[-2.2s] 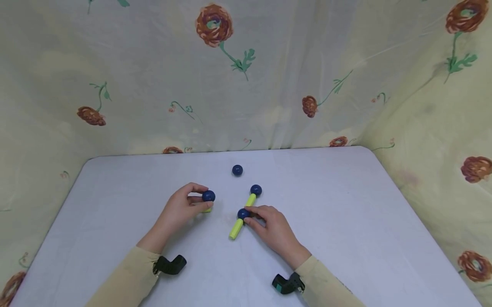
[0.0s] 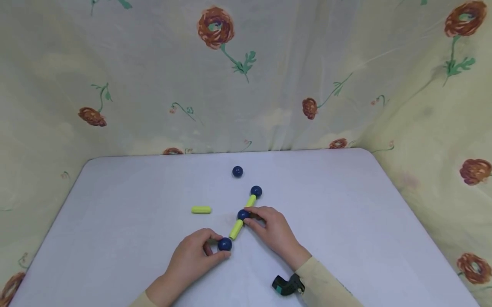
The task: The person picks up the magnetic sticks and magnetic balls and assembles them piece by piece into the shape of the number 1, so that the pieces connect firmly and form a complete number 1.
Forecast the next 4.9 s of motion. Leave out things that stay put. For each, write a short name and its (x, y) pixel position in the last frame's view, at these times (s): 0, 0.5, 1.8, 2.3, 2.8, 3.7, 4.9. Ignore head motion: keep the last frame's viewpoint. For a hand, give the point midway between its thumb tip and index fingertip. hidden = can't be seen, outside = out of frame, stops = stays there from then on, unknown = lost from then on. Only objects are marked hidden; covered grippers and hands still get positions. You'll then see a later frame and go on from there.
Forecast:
magnetic ball-and-stick chain: (243, 216) (244, 216) (245, 214) (247, 209) (250, 203) stops
blue magnetic ball: (224, 245) (227, 244) (226, 241) (228, 236) (232, 228) stops
left hand: (233, 241) (232, 241) (233, 237) (233, 233) (232, 232) (203, 204) (207, 212)
right hand: (249, 211) (250, 211) (250, 210) (253, 205) (256, 200) stops

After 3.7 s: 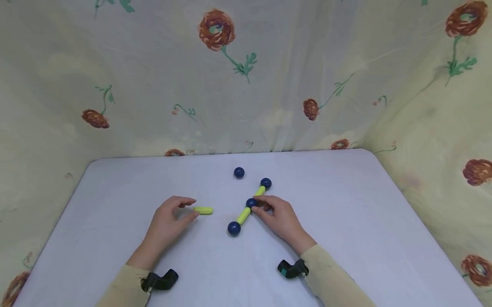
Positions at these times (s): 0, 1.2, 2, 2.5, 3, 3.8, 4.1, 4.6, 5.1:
yellow-green magnetic stick: (203, 211) (201, 216) (198, 219) (205, 225) (213, 232) (221, 238) stops
left hand: (205, 205) (209, 213) (208, 216) (215, 221) (223, 229) (230, 235) stops

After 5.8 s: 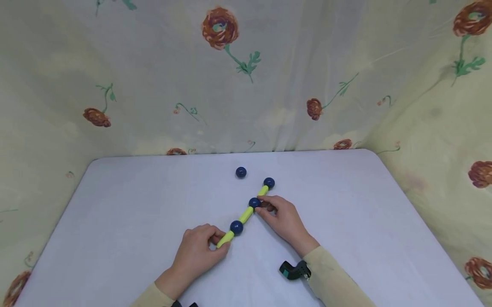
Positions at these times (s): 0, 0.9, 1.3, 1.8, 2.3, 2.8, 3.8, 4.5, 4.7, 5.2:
blue magnetic ball: (241, 172) (241, 172) (241, 172) (241, 172) (241, 172) (241, 172) (219, 183) (203, 196) (199, 202) (195, 217)
left hand: (234, 235) (233, 235) (229, 223) (223, 194) (231, 179) (246, 169) (229, 182) (212, 194) (208, 200) (205, 214)

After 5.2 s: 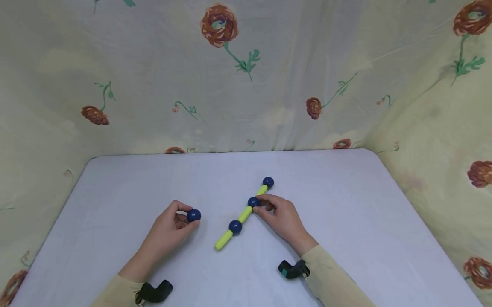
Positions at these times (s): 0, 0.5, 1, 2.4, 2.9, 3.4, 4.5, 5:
magnetic ball-and-stick chain: (254, 202) (254, 202) (254, 202) (254, 202) (254, 202) (253, 203) (246, 207) (232, 212)
blue magnetic ball: (235, 227) (235, 227) (235, 227) (235, 227) (235, 227) (235, 227) (235, 237) (229, 245)
yellow-green magnetic stick: (224, 240) (224, 240) (224, 240) (224, 240) (224, 240) (224, 240) (229, 255) (228, 264)
blue magnetic ball: (194, 216) (197, 229) (199, 233) (207, 249) (209, 254) (211, 254) (221, 274) (225, 286)
left hand: (204, 213) (207, 224) (211, 228) (218, 245) (219, 250) (221, 252) (230, 269) (233, 282)
right hand: (260, 201) (260, 200) (260, 201) (259, 200) (260, 200) (259, 200) (253, 205) (240, 208)

